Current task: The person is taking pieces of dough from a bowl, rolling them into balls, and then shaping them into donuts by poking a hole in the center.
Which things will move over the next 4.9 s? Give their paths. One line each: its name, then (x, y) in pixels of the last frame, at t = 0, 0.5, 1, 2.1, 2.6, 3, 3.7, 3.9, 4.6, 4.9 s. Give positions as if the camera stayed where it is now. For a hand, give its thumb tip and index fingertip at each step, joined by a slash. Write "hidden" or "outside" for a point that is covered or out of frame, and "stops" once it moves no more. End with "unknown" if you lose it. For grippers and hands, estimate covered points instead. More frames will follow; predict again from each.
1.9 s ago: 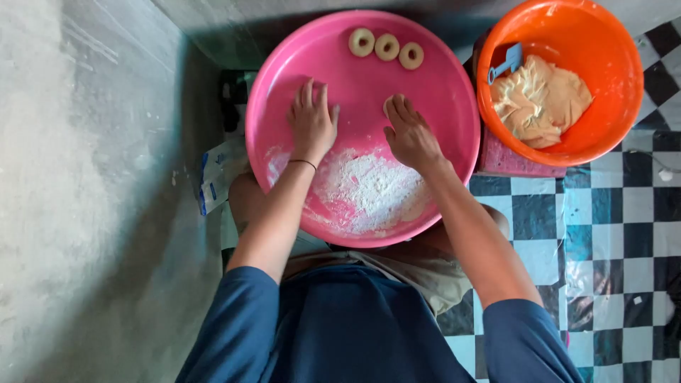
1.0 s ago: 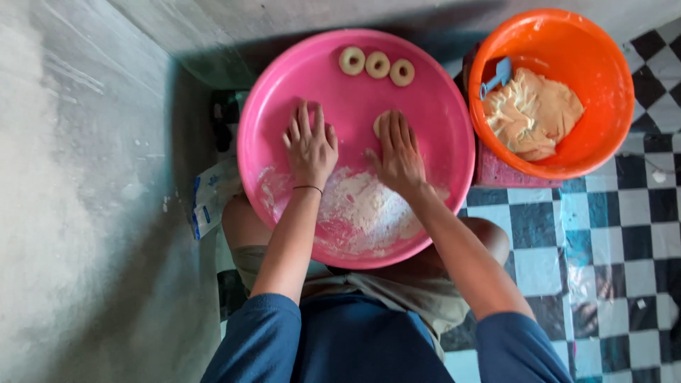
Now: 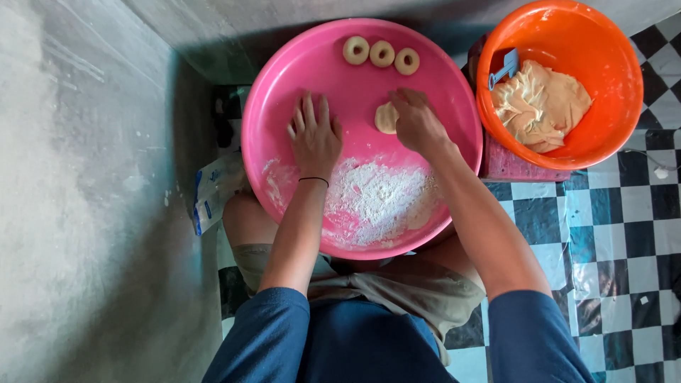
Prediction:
small piece of dough: (388, 118) (388, 122) (391, 121) (394, 121) (388, 120) (394, 119) (402, 120) (404, 117) (415, 107) (395, 120)
right hand: (400, 117)/(389, 96) (403, 130)/(390, 113) (417, 146)/(403, 114) (417, 139)/(396, 122) (398, 142)/(393, 118) (414, 134)/(389, 113) (421, 145)/(405, 122) (394, 124)/(386, 95) (407, 116)/(423, 84) (394, 121)/(397, 91)

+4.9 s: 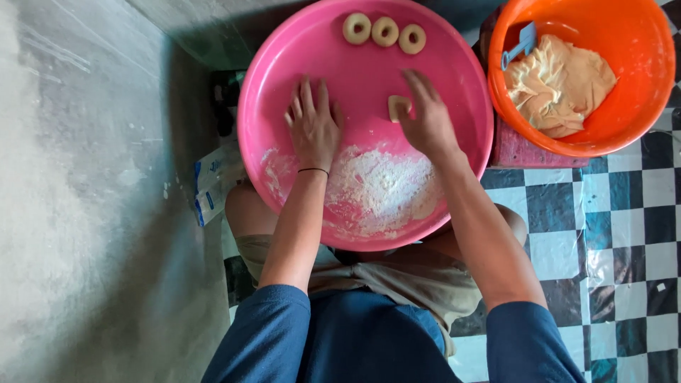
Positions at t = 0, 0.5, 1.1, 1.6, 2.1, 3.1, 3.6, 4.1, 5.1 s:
small piece of dough: (399, 109) (415, 95) (402, 102) (393, 107) (414, 81) (387, 101) (377, 127) (408, 94) (380, 109)
right hand: (397, 110)/(401, 77) (407, 108)/(412, 90) (387, 129)/(378, 111) (400, 107)/(406, 75) (402, 89)/(408, 76) (382, 116)/(393, 84) (373, 135)/(367, 117) (394, 100)/(405, 72) (382, 105)/(386, 76)

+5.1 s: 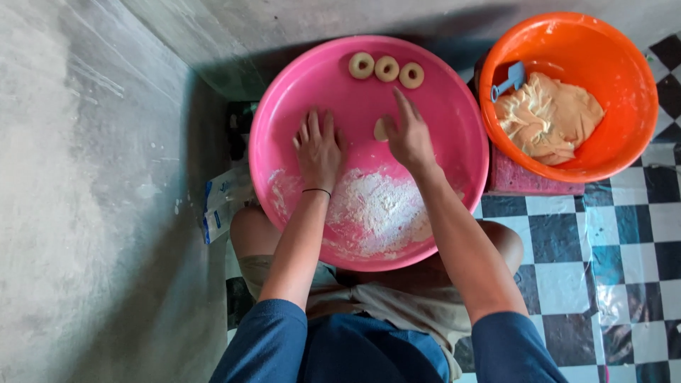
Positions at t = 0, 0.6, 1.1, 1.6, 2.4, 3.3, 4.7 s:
small piece of dough: (383, 129) (390, 122) (397, 117) hidden hidden (398, 116) (382, 226)
left hand: (337, 130)/(330, 115) (339, 127)/(332, 110) (344, 137)/(351, 126) (346, 136)/(347, 122) (343, 135)/(348, 124) (346, 134)/(348, 120) (346, 167)/(399, 145)
right hand: (386, 124)/(389, 99) (372, 138)/(371, 117) (390, 135)/(389, 124) (373, 148)/(367, 134) (378, 148)/(368, 137) (390, 126)/(392, 114) (346, 251)/(387, 166)

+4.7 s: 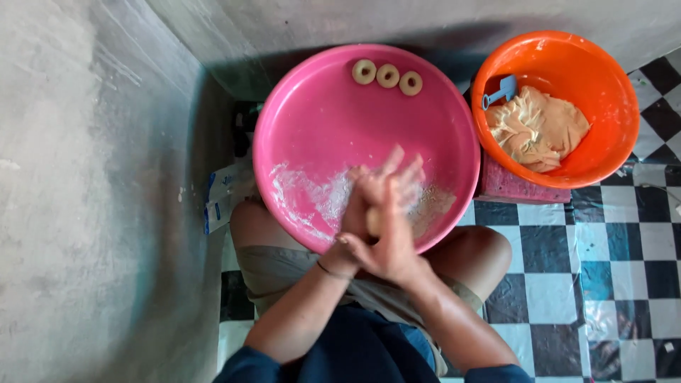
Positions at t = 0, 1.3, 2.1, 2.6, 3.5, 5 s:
small piece of dough: (375, 221) (365, 221) (377, 220) (392, 210) (394, 219) (388, 226)
left hand: (344, 166)/(393, 148) (322, 158)/(375, 131) (346, 165)/(399, 143) (333, 158)/(384, 137) (347, 177)/(393, 154) (335, 166)/(387, 140)
right hand: (339, 241)/(380, 163) (341, 235)/(364, 188) (352, 226)/(382, 167) (368, 216)/(420, 163) (366, 226)/(414, 167) (356, 231)/(393, 171)

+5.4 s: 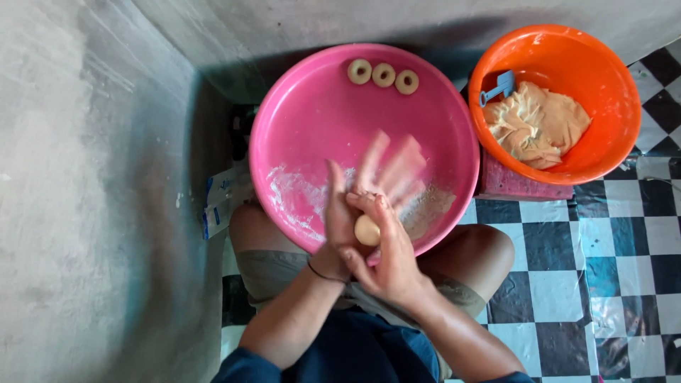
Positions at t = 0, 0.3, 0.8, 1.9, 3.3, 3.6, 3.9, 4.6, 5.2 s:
small piece of dough: (368, 230) (369, 231) (366, 231) (375, 234) (367, 233) (369, 232) (371, 235) (367, 247) (359, 244)
left hand: (326, 163)/(380, 139) (325, 172)/(378, 142) (315, 170)/(366, 143) (336, 188)/(383, 174) (321, 183)/(366, 158) (312, 181)/(358, 152) (325, 180)/(375, 164) (315, 176)/(364, 159) (330, 190)/(380, 166)
right hand: (339, 253)/(377, 193) (340, 254)/(369, 197) (349, 241)/(369, 190) (345, 237)/(374, 183) (344, 238)/(367, 192) (347, 239)/(364, 194) (346, 239)/(366, 194) (344, 251)/(360, 202) (349, 253)/(354, 211)

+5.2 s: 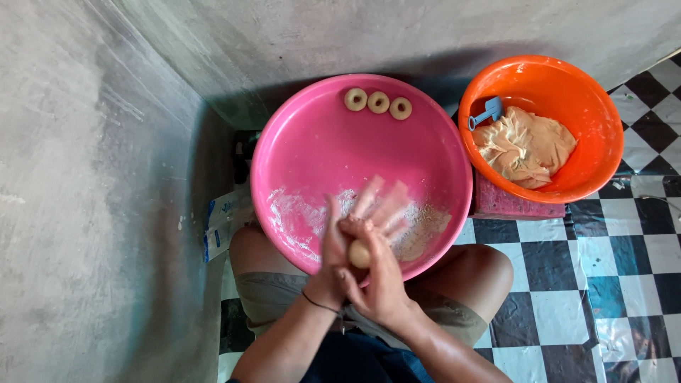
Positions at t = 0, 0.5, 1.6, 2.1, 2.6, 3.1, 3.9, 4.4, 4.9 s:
small piece of dough: (360, 253) (377, 253) (373, 249) (369, 248) (364, 247) hidden hidden (365, 228) (376, 234)
left hand: (332, 201)/(380, 179) (326, 199)/(371, 175) (333, 205)/(377, 183) (329, 203)/(377, 182) (356, 213)/(387, 196) (334, 199)/(381, 181) (328, 193)/(376, 171) (328, 174)/(382, 146) (323, 171)/(376, 143)
right hand: (350, 262)/(355, 220) (354, 248)/(384, 206) (361, 255)/(368, 208) (336, 270)/(347, 216) (341, 264)/(350, 205) (339, 277)/(343, 214) (334, 264)/(343, 209) (347, 248)/(363, 193) (353, 239)/(395, 185)

